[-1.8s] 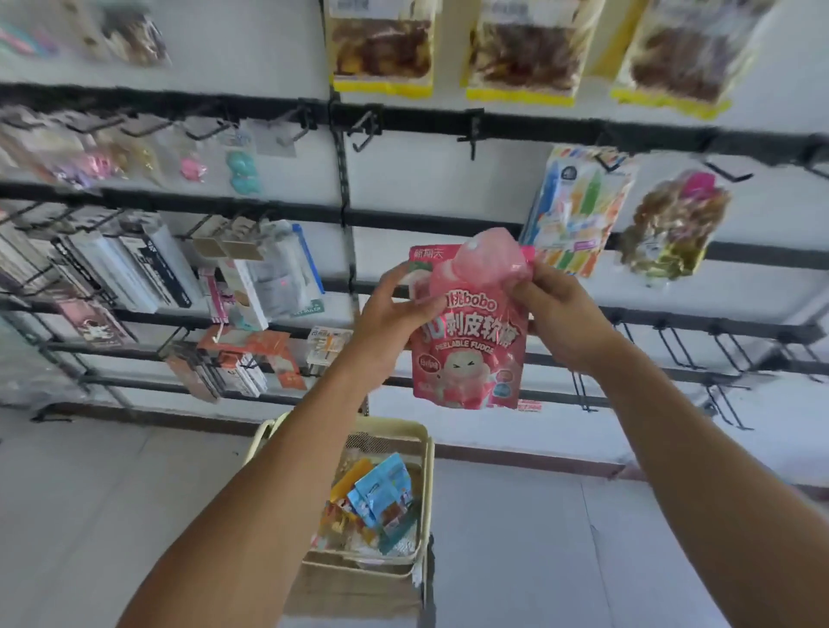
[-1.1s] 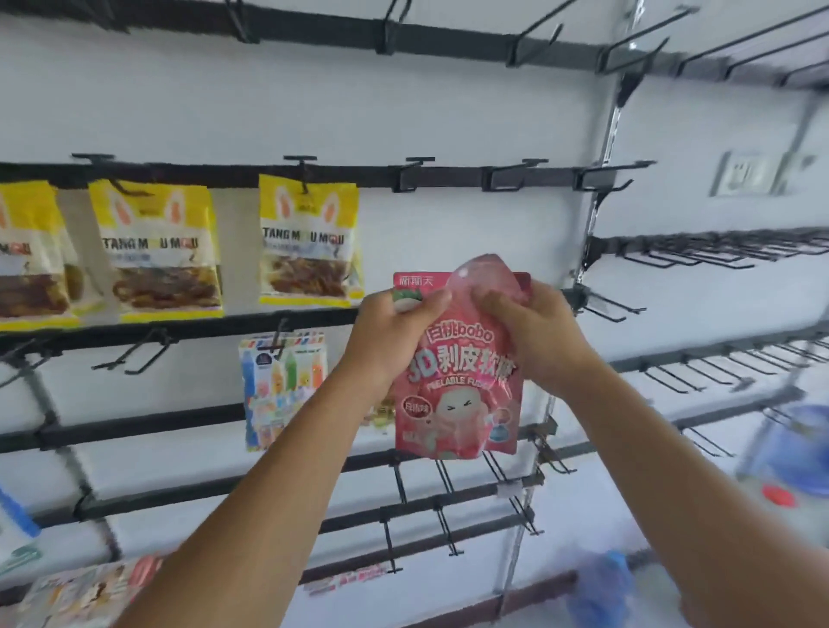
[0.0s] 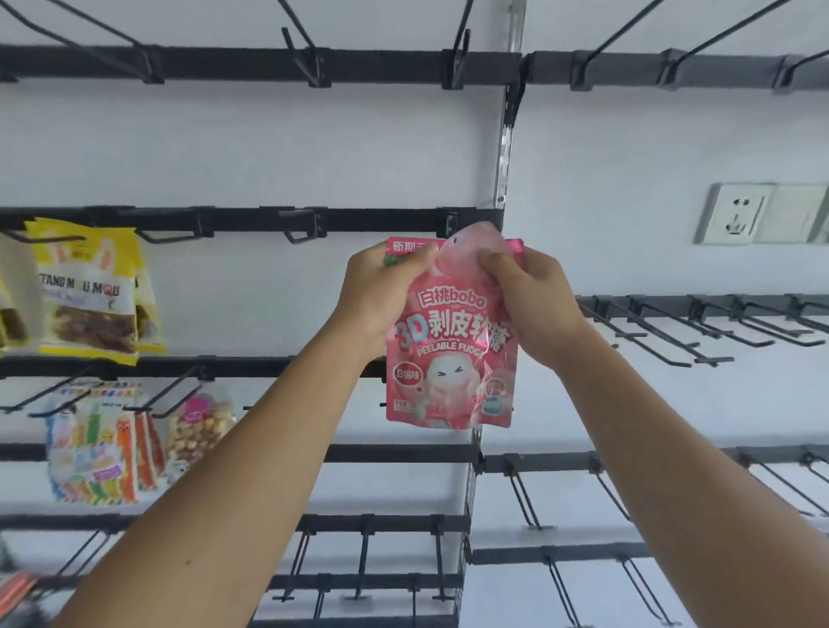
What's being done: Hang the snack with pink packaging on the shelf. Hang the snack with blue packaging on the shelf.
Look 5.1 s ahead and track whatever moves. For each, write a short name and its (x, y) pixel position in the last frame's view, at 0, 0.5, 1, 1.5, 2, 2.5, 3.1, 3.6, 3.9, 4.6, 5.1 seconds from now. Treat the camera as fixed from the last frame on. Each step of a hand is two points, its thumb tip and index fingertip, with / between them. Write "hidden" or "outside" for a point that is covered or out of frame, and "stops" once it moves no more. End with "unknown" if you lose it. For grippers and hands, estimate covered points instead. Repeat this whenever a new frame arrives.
pink peelable fudge pouch: (452, 330) (451, 322) (449, 323) (443, 296) stops
left hand: (438, 246)/(438, 260) (429, 239)/(433, 256) (428, 241)/(433, 259) (422, 244)/(414, 251) (411, 282)/(383, 254) (253, 395)/(248, 350) outside outside outside outside outside
right hand: (485, 257)/(474, 272) (478, 242)/(474, 260) (475, 247)/(468, 265) (476, 243)/(480, 252) (476, 271)/(494, 244) (301, 398)/(323, 341) outside outside outside outside outside

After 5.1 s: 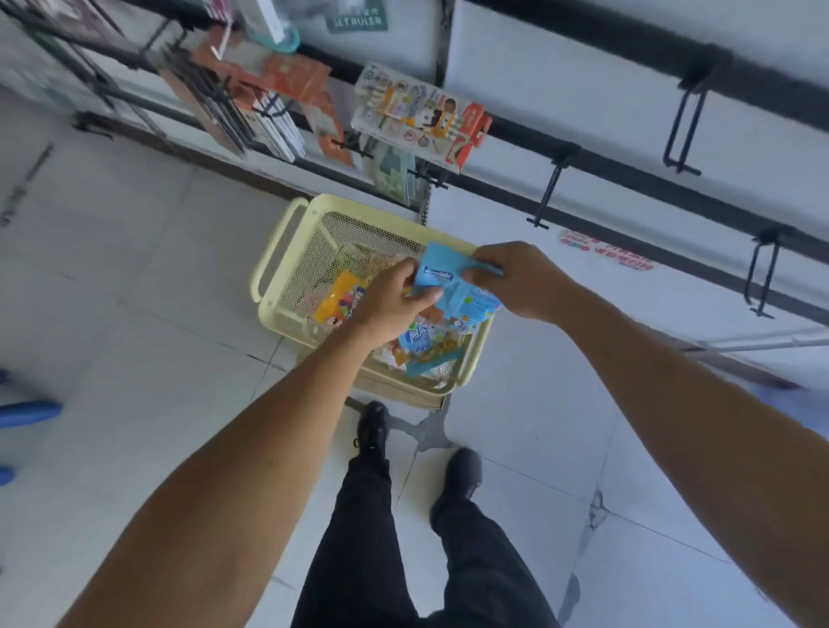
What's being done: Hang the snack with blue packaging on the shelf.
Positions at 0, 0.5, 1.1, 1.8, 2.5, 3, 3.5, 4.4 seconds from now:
blue candy bag: (457, 285) (587, 277) hidden hidden hidden hidden hidden hidden
left hand: (438, 290)/(434, 282) (557, 262)/(565, 253) unknown
right hand: (466, 268)/(467, 274) (660, 219)/(640, 215) unknown

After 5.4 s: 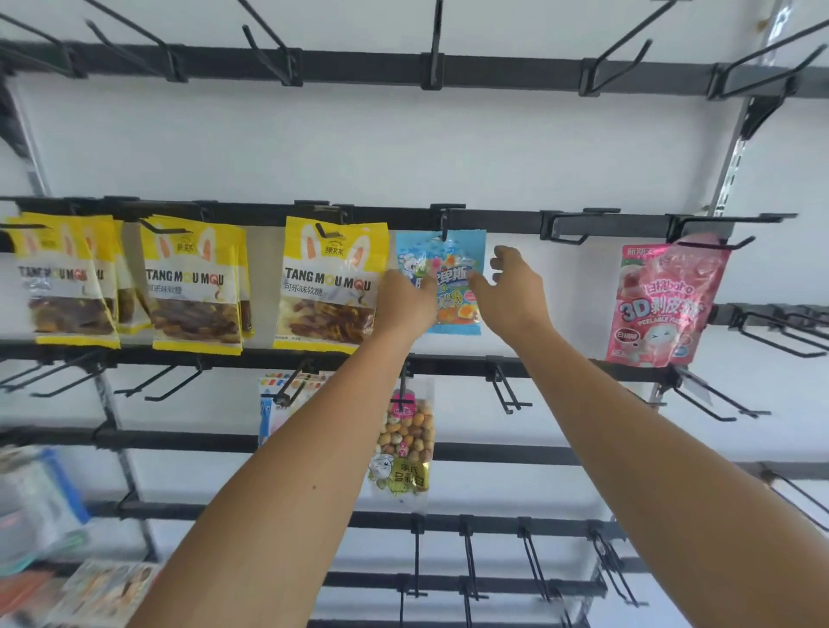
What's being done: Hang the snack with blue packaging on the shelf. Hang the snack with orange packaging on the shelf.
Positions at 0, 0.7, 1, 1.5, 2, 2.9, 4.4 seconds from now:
left hand: (431, 267)/(410, 278) (336, 490)/(315, 443) outside outside outside outside (247, 486)/(285, 497)
right hand: (473, 269)/(498, 248) (376, 488)/(377, 434) outside/(170, 615) outside outside outside (284, 494)/(308, 481)

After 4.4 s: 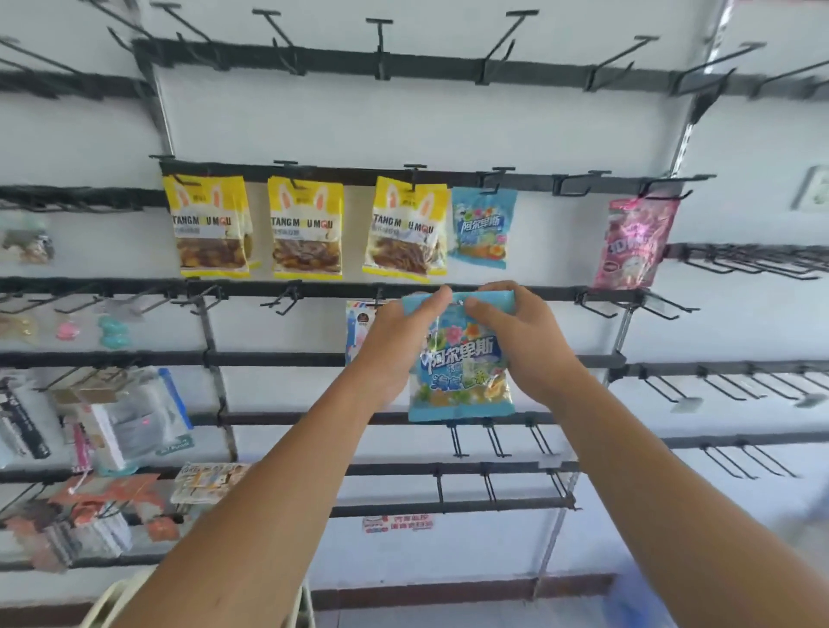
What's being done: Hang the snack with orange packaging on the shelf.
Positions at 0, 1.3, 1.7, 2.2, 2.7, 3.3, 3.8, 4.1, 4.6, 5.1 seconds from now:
blue candy bag: (460, 356) (500, 221) (498, 222) (488, 225) (489, 223) (480, 223) stops
left hand: (457, 291)/(461, 307) (494, 191)/(493, 192) (495, 191)/(492, 193) (486, 196)/(483, 197) (475, 198)/(475, 203) (471, 257)/(453, 266) (477, 334)/(461, 316) (409, 405)/(387, 370) (184, 618)/(173, 577) outside
right hand: (467, 300)/(471, 300) (508, 185)/(507, 189) (504, 183)/(505, 190) (503, 191)/(504, 197) (504, 193)/(512, 196) (505, 252)/(518, 240) (496, 328)/(493, 311) (421, 394)/(418, 363) (238, 608)/(250, 560) outside/(233, 594)

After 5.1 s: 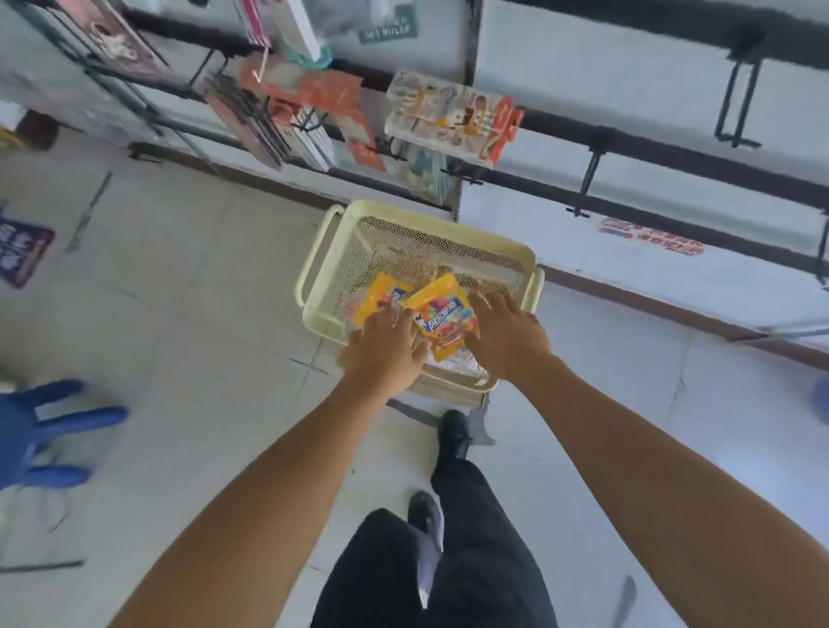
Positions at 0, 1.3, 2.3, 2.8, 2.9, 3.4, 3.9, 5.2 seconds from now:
orange candy bag: (442, 315) (455, 200) hidden hidden hidden hidden hidden hidden
left hand: (424, 337)/(407, 307) (428, 243)/(423, 236) unknown
right hand: (468, 329)/(473, 289) (457, 179)/(452, 182) unknown

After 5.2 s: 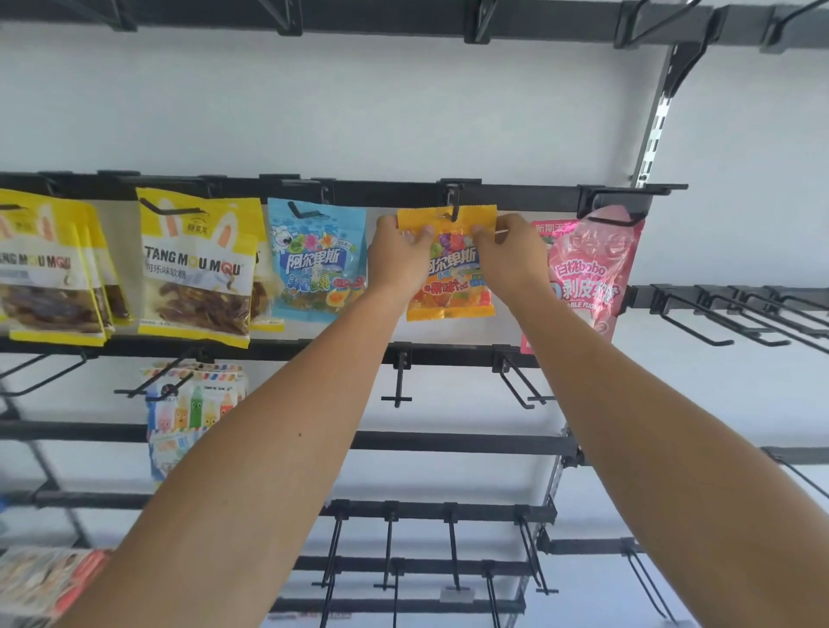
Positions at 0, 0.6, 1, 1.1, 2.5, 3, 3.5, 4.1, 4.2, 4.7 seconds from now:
left hand: (424, 221)/(410, 224) (403, 361)/(390, 330) outside/(52, 567) outside outside outside outside outside outside outside
right hand: (481, 221)/(485, 222) (438, 365)/(443, 337) (111, 621)/(146, 546) outside/(42, 605) outside outside outside outside outside outside

